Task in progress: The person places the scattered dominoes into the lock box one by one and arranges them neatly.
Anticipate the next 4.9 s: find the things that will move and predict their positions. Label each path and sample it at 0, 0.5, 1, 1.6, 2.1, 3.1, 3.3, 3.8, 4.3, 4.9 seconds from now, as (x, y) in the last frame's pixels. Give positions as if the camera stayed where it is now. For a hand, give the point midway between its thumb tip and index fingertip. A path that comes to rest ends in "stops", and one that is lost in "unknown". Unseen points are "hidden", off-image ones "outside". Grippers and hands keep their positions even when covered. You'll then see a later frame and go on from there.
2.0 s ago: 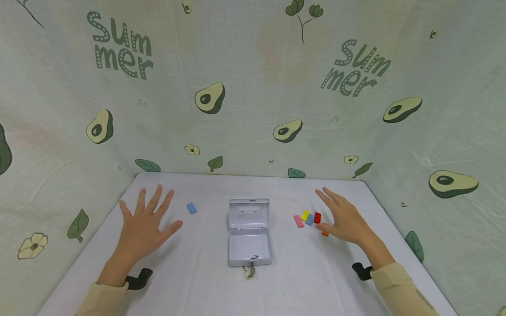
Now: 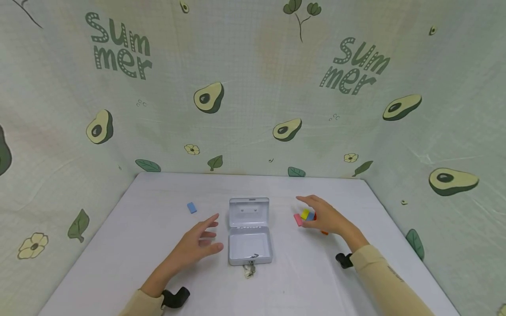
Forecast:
pink domino: (298, 219) (298, 219) (298, 219) (298, 219) (299, 220) (297, 222) (296, 221) (294, 220) (287, 218) (266, 224)
left hand: (221, 233) (228, 238) (231, 242) stops
right hand: (301, 213) (299, 215) (299, 219) (298, 223) (298, 224) (298, 224) (298, 223) (296, 221) (288, 222) (266, 228)

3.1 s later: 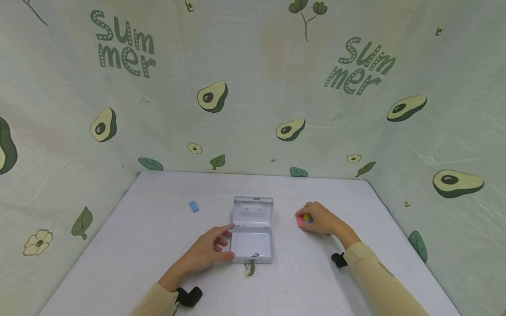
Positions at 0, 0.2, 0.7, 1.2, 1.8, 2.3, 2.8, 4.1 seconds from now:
pink domino: (300, 222) (299, 221) (296, 220) (289, 218) (268, 224) (255, 230) (248, 234) (239, 241)
right hand: (301, 224) (300, 224) (299, 221) (291, 222) (268, 228) (254, 234) (247, 239) (238, 244)

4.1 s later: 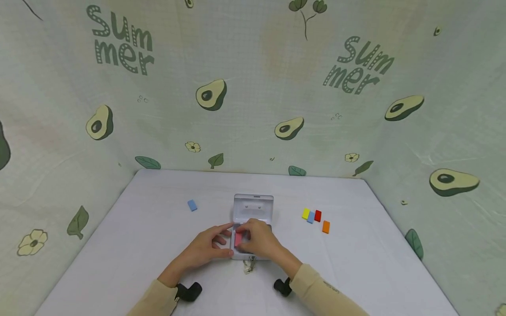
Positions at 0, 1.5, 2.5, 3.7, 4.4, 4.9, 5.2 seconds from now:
right hand: (237, 243) (237, 246) (235, 245) (235, 244) (246, 241) (274, 229) (293, 223)

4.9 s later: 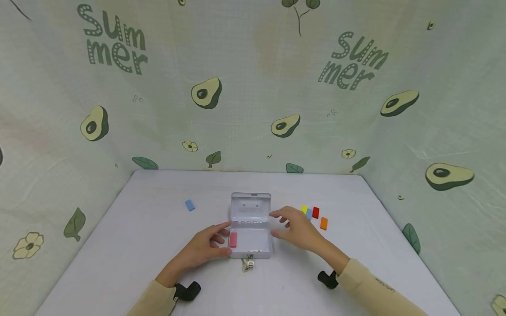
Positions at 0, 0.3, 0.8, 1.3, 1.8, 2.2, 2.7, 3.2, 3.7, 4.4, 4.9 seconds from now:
yellow domino: (304, 209) (304, 209) (304, 209) (304, 209) (303, 211) (302, 212) (300, 211) (296, 211) (284, 214) (266, 219) (256, 225)
right hand: (272, 227) (290, 220) (306, 211) (307, 213) (307, 214) (305, 214) (304, 213) (299, 214) (286, 217) (268, 224) (257, 229)

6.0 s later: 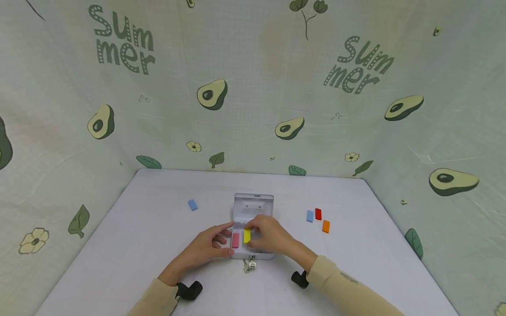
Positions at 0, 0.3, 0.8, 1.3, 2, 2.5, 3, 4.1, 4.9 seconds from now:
right hand: (246, 241) (244, 242) (243, 244) (243, 245) (242, 245) (241, 245) (241, 245) (251, 240) (287, 228)

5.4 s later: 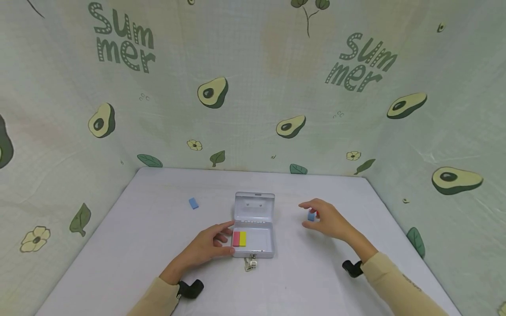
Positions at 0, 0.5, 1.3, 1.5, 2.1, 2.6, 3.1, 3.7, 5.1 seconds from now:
light blue domino: (311, 216) (311, 216) (311, 216) (311, 216) (311, 215) (311, 216) (307, 216) (297, 216) (270, 230)
right hand: (304, 218) (307, 216) (311, 216) (311, 216) (312, 218) (312, 219) (308, 218) (298, 219) (270, 234)

